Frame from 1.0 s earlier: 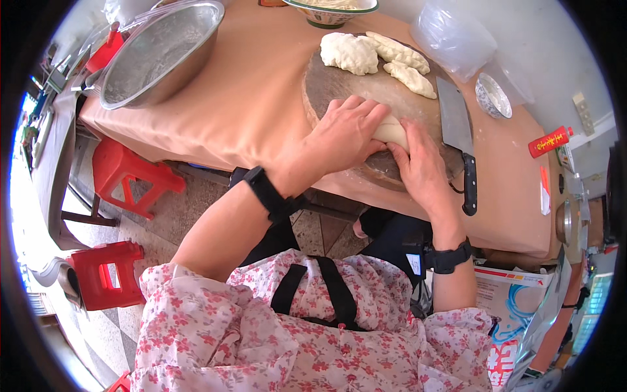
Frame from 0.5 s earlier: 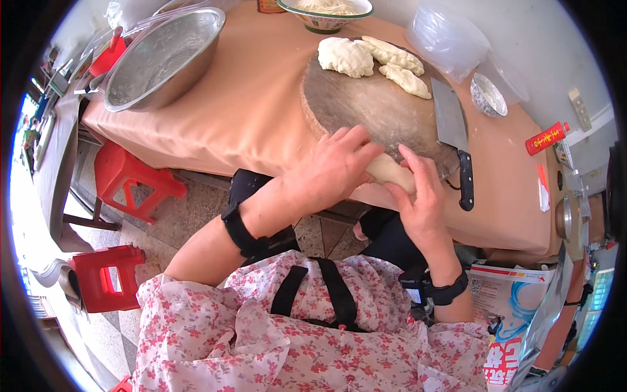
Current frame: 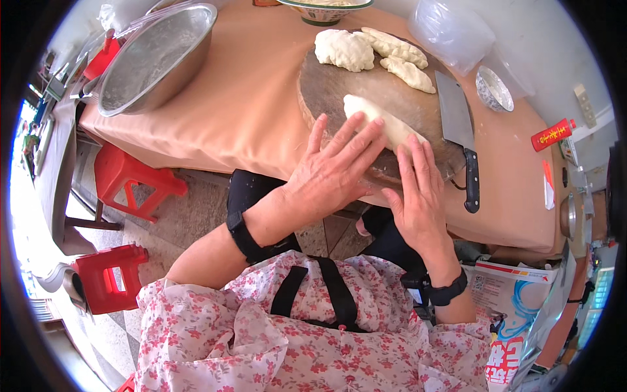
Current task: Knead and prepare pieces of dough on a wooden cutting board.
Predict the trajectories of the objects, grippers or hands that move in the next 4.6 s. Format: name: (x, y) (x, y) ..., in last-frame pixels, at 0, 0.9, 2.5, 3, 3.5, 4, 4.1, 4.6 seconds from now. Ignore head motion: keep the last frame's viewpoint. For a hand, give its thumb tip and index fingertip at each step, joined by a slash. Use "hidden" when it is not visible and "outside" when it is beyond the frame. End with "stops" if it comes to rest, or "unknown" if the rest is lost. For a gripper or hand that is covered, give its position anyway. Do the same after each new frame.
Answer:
smooth elongated dough piece: (384, 122) (392, 107) (377, 105) (384, 95) (382, 118) (371, 161) (373, 166) (384, 123)
left hand: (366, 188)/(387, 137) (391, 155)/(392, 92) (379, 162)/(384, 94) (393, 135)/(387, 75) (382, 160)/(384, 104) (357, 166)/(378, 144) (355, 172)/(378, 149) (363, 189)/(393, 144)
right hand: (390, 184)/(404, 144) (393, 127)/(414, 93) (382, 144)/(398, 102) (386, 112)/(402, 78) (384, 141)/(398, 107) (383, 181)/(395, 146) (386, 183)/(396, 151) (391, 177)/(398, 141)

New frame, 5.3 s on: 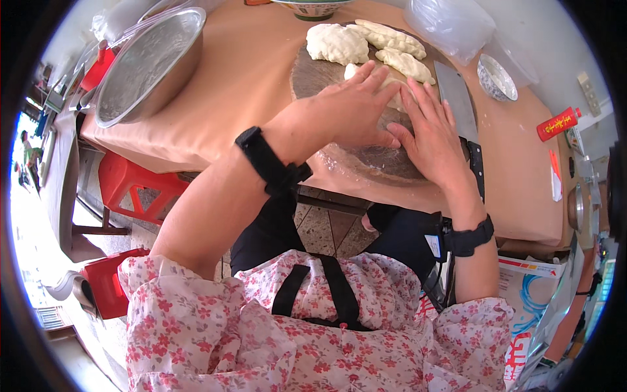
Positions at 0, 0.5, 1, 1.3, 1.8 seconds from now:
smooth elongated dough piece: (386, 88) (390, 84) (389, 95) (380, 132) (388, 137)
left hand: (393, 145)/(397, 83) (402, 129)/(397, 68) (389, 148)/(397, 87) (374, 150)/(387, 111) (368, 144)/(382, 112)
right hand: (394, 128)/(405, 89) (395, 108)/(407, 74) (392, 126)/(407, 91) (395, 155)/(403, 120) (400, 162)/(413, 126)

